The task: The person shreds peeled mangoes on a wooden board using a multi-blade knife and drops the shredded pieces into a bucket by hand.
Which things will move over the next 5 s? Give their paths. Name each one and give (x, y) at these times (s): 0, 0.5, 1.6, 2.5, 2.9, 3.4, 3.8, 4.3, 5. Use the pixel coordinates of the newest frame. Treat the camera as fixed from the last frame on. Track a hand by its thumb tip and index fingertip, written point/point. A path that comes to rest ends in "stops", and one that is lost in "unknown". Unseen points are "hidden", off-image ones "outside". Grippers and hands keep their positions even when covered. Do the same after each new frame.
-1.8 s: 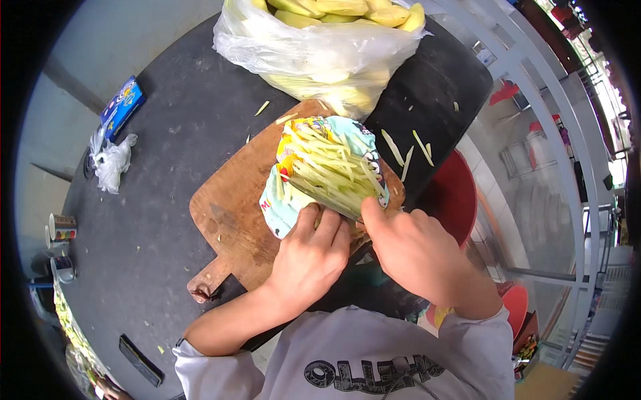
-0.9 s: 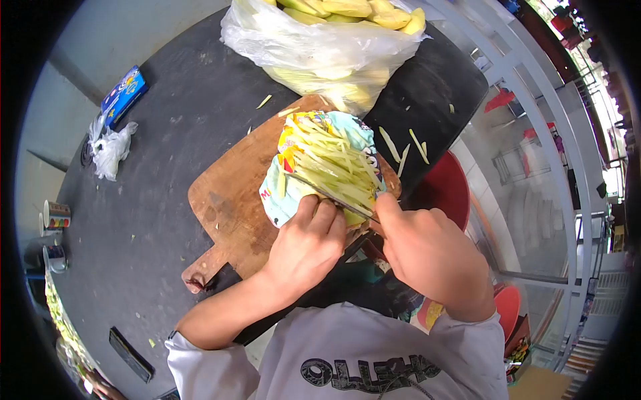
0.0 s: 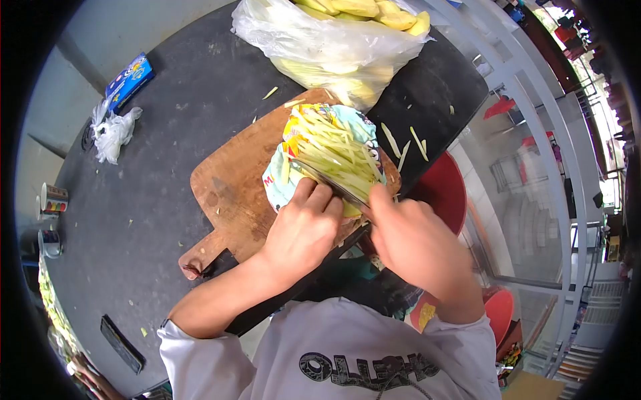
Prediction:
ridged knife with wooden handle: (343, 190) (332, 180) (324, 176) (318, 168) (314, 168) (312, 166) (321, 172) (318, 170) (370, 172)
left hand: (332, 220)/(330, 211) (328, 219)/(327, 211) (325, 218)/(324, 210) (317, 218)/(319, 208) (314, 218)/(319, 206) (314, 206)/(317, 203) (312, 206)/(315, 202) (310, 203)/(316, 198) (276, 178)/(280, 154)
right hand: (381, 225)/(383, 203) (365, 218)/(369, 196) (354, 215)/(358, 193) (347, 210)/(353, 189) (346, 211)/(354, 189) (343, 211)/(351, 188) (349, 212)/(360, 192) (342, 206)/(354, 192) (390, 203)/(402, 188)

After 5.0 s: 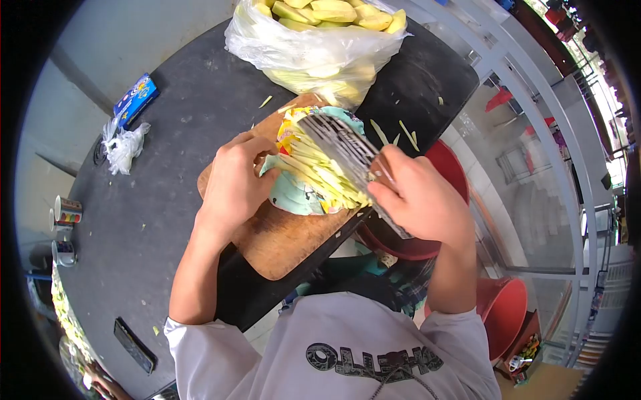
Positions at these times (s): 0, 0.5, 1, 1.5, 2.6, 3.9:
ridged knife with wooden handle: (353, 160) (374, 163) (377, 164) (388, 159) (344, 136) (465, 225)
pile of shredded mango strips: (320, 170) (320, 170) (320, 170) (335, 162) (327, 161) (327, 161)
left hand: (271, 173)/(273, 153) (282, 173)/(285, 148) (277, 167)/(286, 134) (292, 136)/(300, 97) (233, 114)/(254, 60) (429, 205)/(467, 196)
right hand: (373, 186)/(384, 173) (393, 193)/(407, 188) (393, 194)/(409, 192) (399, 192)/(415, 190) (380, 181)/(384, 158) (467, 244)/(473, 236)

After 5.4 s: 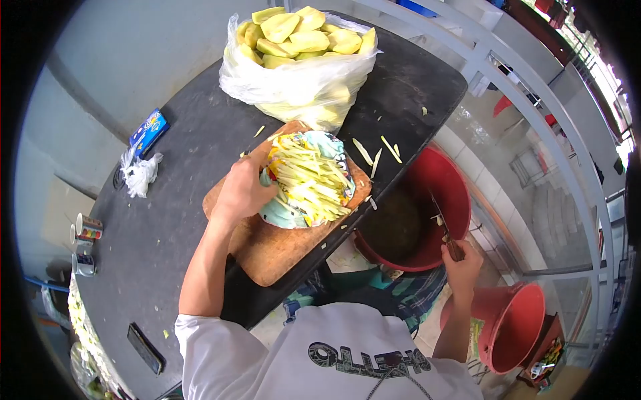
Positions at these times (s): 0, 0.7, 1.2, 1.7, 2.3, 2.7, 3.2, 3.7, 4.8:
ridged knife with wooden handle: (442, 222) (436, 221) (457, 227) (455, 230) (448, 229) (448, 229) (450, 232) (444, 229) (443, 228)
colorful cartoon-print cloth: (306, 180) (339, 179) (418, 180) (423, 185) (366, 115) (388, 131) (395, 150) (420, 177) (318, 157)
pile of shredded mango strips: (309, 180) (346, 177) (417, 215) hidden hidden hidden hidden hidden hidden
left hand: (270, 186)/(268, 155) (324, 179)/(312, 165) (431, 175)/(431, 136) (441, 184)/(439, 155) (382, 122)/(377, 103) (409, 151)/(403, 135) (412, 118)/(409, 108) (429, 200)/(430, 182) (341, 173)/(332, 158)

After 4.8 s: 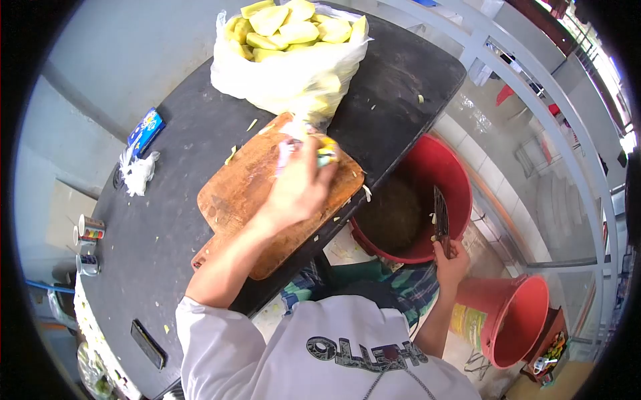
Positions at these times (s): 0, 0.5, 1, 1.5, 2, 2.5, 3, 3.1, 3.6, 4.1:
ridged knife with wooden handle: (442, 219) (449, 225) (442, 221) (443, 224) (453, 212) (428, 206) (430, 193) (433, 197) (386, 188) (335, 180)
colorful cartoon-print cloth: (309, 148) (395, 141) (411, 233) (314, 166) (304, 175) stops
left hand: (330, 164)/(320, 149) (401, 133)/(396, 121) (419, 212)/(416, 198) (292, 173)/(279, 145) (260, 191)/(258, 161) (259, 199)/(254, 182) (256, 198)/(250, 181) (256, 194)/(249, 178) (291, 38)/(295, 17) (336, 42)/(352, 22)
right hand: (436, 244)/(441, 242) (443, 248)/(447, 248) (437, 246)/(442, 244) (437, 247)/(442, 246) (449, 238)/(453, 238) (426, 219)/(432, 224) (430, 210)/(436, 214) (432, 207)/(437, 212) (394, 217)/(403, 205) (361, 214)/(361, 180)

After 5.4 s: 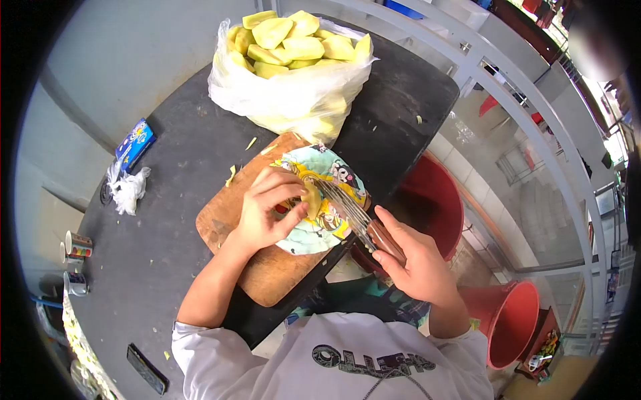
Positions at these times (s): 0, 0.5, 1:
ridged knife with wooden handle: (354, 215) (344, 213) (338, 206)
right hand: (377, 255)/(381, 206) (362, 257)/(363, 208) (364, 266)/(355, 211)

